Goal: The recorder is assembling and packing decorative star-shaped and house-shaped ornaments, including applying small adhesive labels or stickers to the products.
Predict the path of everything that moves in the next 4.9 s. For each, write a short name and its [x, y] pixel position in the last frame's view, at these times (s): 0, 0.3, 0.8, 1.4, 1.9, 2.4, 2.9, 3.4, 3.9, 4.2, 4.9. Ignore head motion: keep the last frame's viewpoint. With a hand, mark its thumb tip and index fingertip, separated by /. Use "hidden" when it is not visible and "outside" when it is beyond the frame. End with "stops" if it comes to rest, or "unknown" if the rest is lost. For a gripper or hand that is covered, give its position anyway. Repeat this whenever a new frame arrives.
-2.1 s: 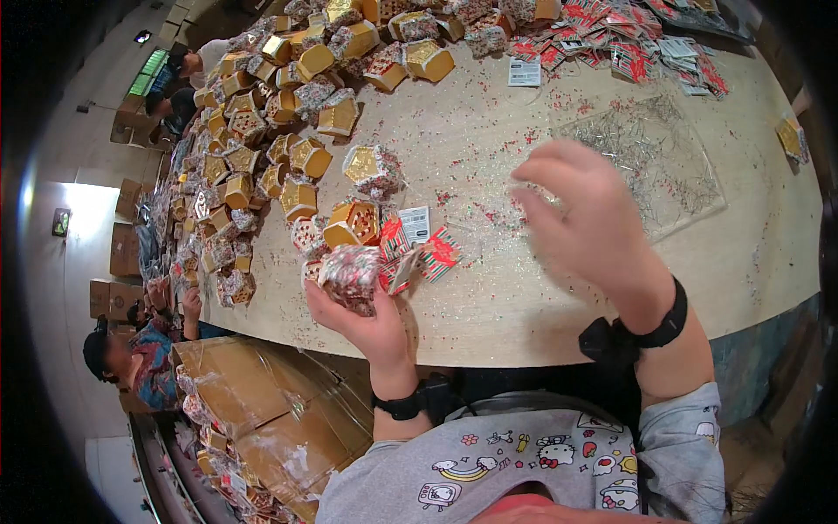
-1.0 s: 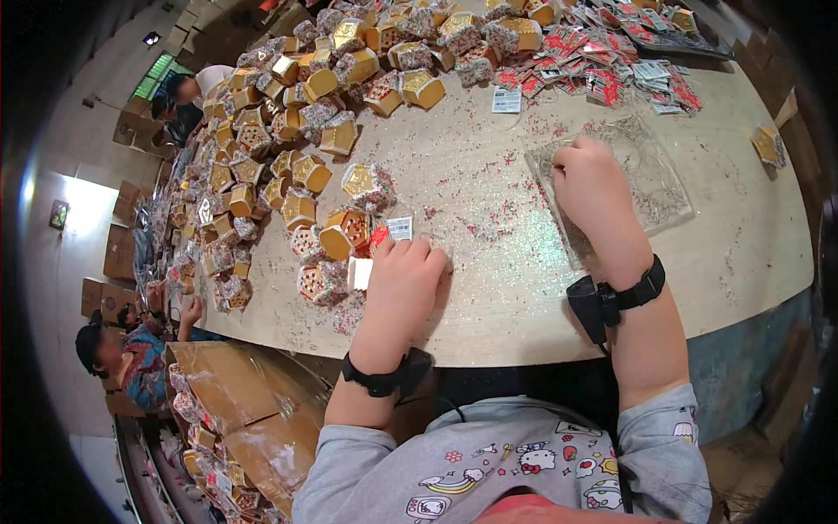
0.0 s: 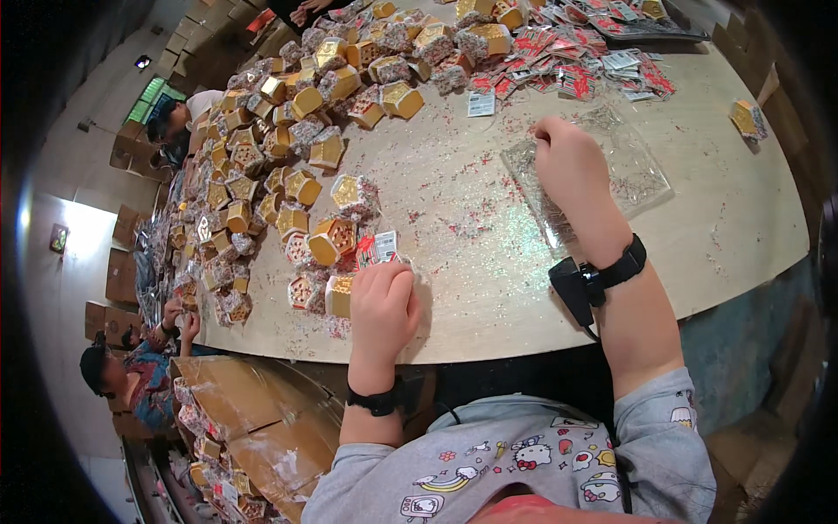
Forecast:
red and white barcode tag: hidden [401, 276] [410, 263] [422, 247] [420, 255] [397, 272] [405, 266] [396, 274] [406, 262] [409, 257] [410, 265]
left hand: [411, 292]/[409, 282] [403, 287]/[394, 269] [433, 271]/[430, 268] [425, 269]/[431, 244] [426, 274]/[423, 266] [429, 288]/[421, 287] [428, 284]/[420, 285] [422, 288]/[413, 291] [419, 278]/[406, 263] [417, 282]/[413, 271] [371, 289]/[365, 280]
right hand: [546, 138]/[541, 133] [535, 141]/[534, 140] [536, 125]/[535, 127] [445, 241]/[440, 236] [435, 251]/[433, 246] [422, 272]/[410, 268] [431, 261]/[420, 260] [423, 274]/[408, 268] [429, 278]/[412, 272] [429, 285]/[417, 281] [426, 287]/[420, 286]

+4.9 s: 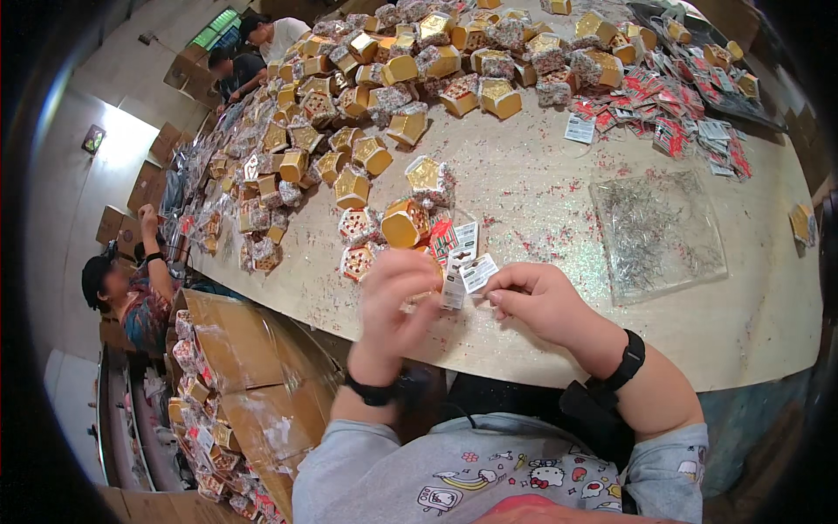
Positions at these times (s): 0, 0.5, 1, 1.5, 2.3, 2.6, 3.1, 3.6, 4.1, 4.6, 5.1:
gold house ornament with sprinkled roof: [351, 187] [350, 183] [401, 256] [436, 274] [436, 260] [436, 264] [402, 248] hidden hidden hidden hidden
bunch of tagged house ornaments: [402, 224] [402, 224] [402, 224] [402, 224] [402, 224] [402, 224] [402, 224] [402, 224] [422, 251] [396, 208] [404, 219]
left hand: [435, 287]/[433, 276] [360, 185]/[332, 166] [397, 285]/[400, 255] [425, 306]/[442, 281] [428, 296]/[438, 264] [433, 298]/[438, 269] [398, 282]/[408, 246] [391, 263]/[426, 222] [421, 237]/[434, 232] [303, 133]/[289, 130] [352, 202]/[349, 174]
right hand: [487, 299]/[480, 295] [486, 300]/[480, 297] [492, 295]/[488, 289] [491, 292]/[486, 284] [485, 289]/[480, 274] [481, 296]/[478, 287] [488, 273]/[495, 265] [508, 254]/[507, 251] [502, 266]/[500, 263] [503, 266]/[502, 260] [501, 273]/[498, 268]

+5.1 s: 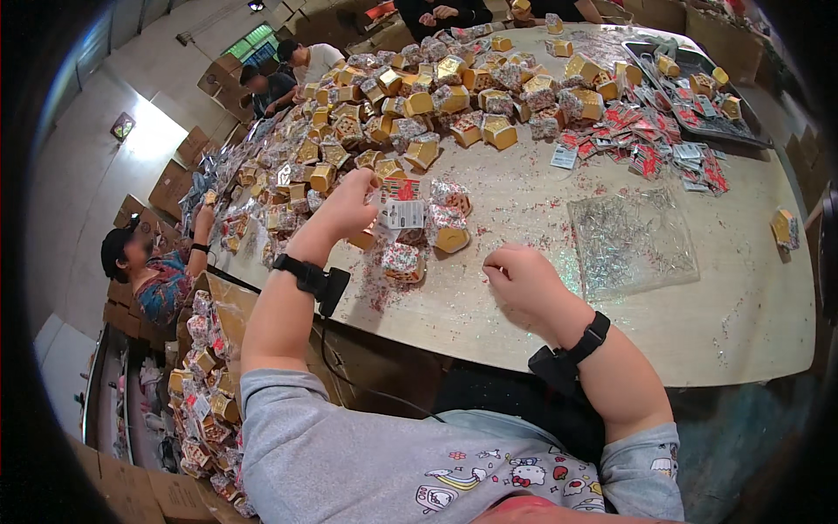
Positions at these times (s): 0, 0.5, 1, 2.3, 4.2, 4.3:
bunch of tagged house ornaments: [415, 225] [422, 222] [398, 199] [212, 229] hidden hidden
left hand: [374, 206]/[374, 184] [393, 197]/[388, 189] [353, 153]/[349, 154] [151, 239]/[153, 238] [234, 396]/[222, 366] [258, 395]/[247, 362]

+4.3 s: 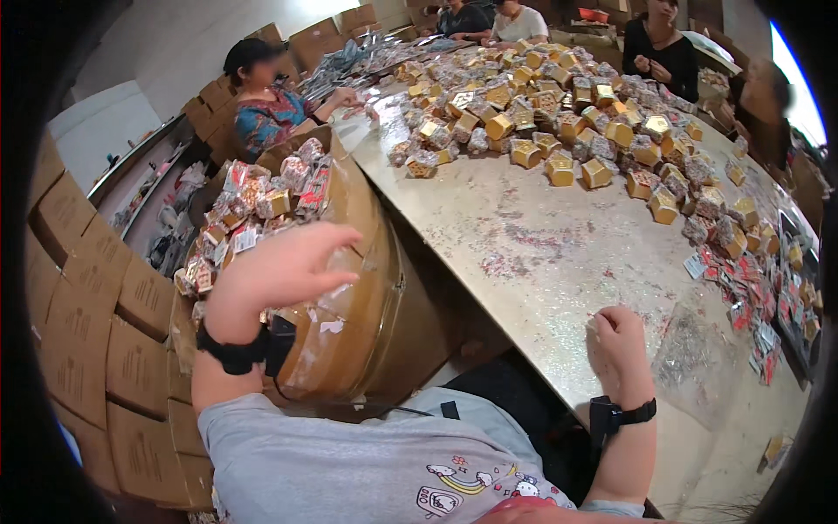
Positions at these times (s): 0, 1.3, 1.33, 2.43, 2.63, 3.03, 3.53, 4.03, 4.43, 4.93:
red and white barcode tag: hidden hidden hidden [738, 215] [772, 171] [671, 224] [616, 290] [613, 283] [619, 275] [629, 285]
small bunch of red striped tags: hidden hidden hidden hidden [730, 206] [642, 261] [599, 311] stops
left hand: [345, 278]/[352, 239] [491, 284]/[499, 275] [493, 284]/[500, 276] [493, 287]/[498, 280] [494, 288]/[500, 282] [521, 275]/[532, 260] [636, 261]/[638, 263] [621, 249]/[633, 245] [620, 255]/[636, 247] [618, 274]/[644, 269]
right hand: [599, 319]/[598, 318] [698, 262]/[701, 265] [710, 262]/[713, 263] [747, 197]/[747, 197] [777, 124]/[776, 135] [673, 197]/[675, 203] [687, 314]/[693, 312] [693, 363]/[698, 362] [705, 379]/[706, 375] [701, 388]/[696, 387]

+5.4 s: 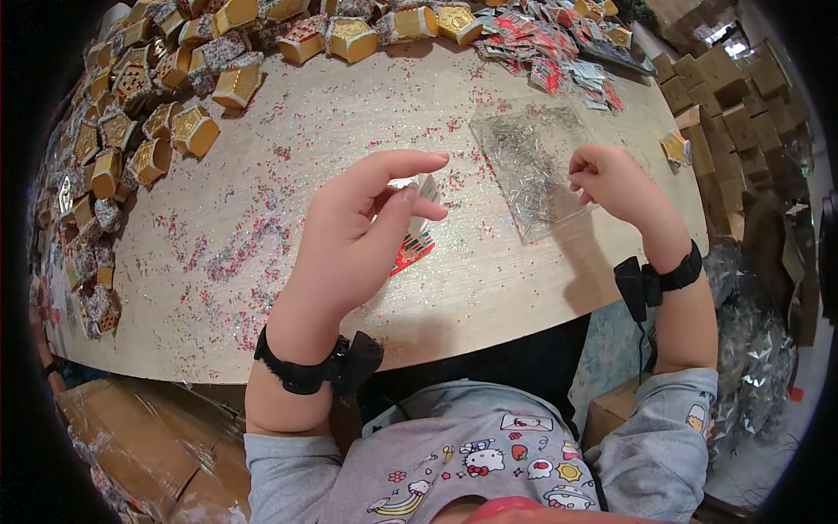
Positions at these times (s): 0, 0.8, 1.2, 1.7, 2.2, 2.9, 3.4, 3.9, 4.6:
red and white barcode tag: [424, 196] [420, 193] [413, 190] [409, 188] [411, 187] [408, 183] [424, 193] [429, 204] [404, 209]
left hand: [404, 197]/[434, 163] [398, 196]/[431, 164] [401, 198]/[429, 166] [405, 197]/[434, 164] [403, 197]/[435, 165] [408, 194]/[426, 152] [418, 211]/[427, 172] [404, 206]/[410, 186] [436, 220]/[434, 186]
right hand: [576, 181]/[575, 179] [549, 198]/[547, 182] [546, 195]/[541, 180] [569, 161]/[568, 155] [572, 159]/[574, 157] [444, 164]/[443, 152] [460, 196]/[461, 180] [443, 195]/[437, 183] [430, 217]/[417, 209]

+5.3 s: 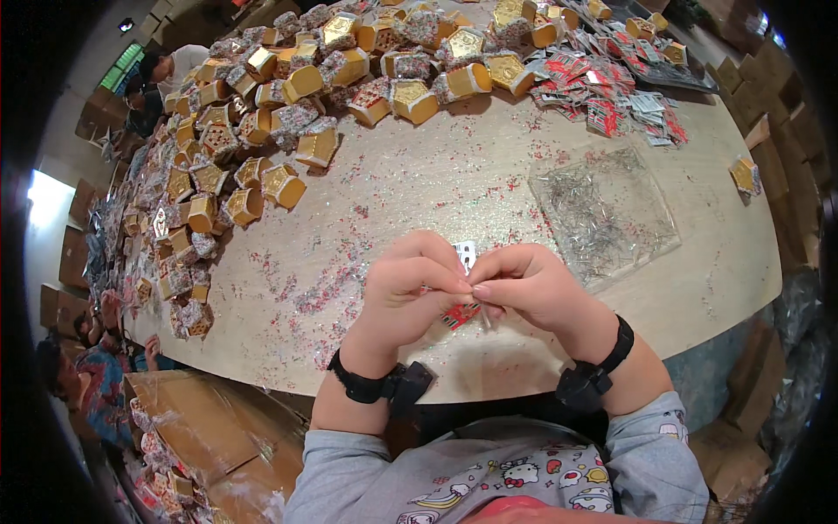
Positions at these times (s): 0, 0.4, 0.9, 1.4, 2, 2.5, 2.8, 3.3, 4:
red and white barcode tag: [482, 309] [452, 263] [452, 265] [451, 267] [472, 268] [479, 269] [477, 264] [474, 257] [470, 248]
gold house ornament with sprinkled roof: [293, 122] [293, 122] [305, 124] [377, 186] [444, 243] [445, 248] [445, 250] [441, 252] [437, 254]
left hand: [470, 299]/[463, 291] [422, 208]/[420, 171] [321, 158]/[293, 140] [380, 214]/[368, 167] [416, 266]/[423, 219] [419, 271]/[425, 223] [418, 273]/[423, 223] [417, 278]/[423, 227] [412, 278]/[418, 228]
right hand: [474, 291]/[462, 290] [484, 259]/[476, 257] [477, 271]/[470, 265] [474, 272]/[468, 268] [489, 261]/[483, 253] [486, 268]/[483, 256] [486, 270]/[486, 260] [483, 278]/[483, 266] [479, 284]/[474, 263]

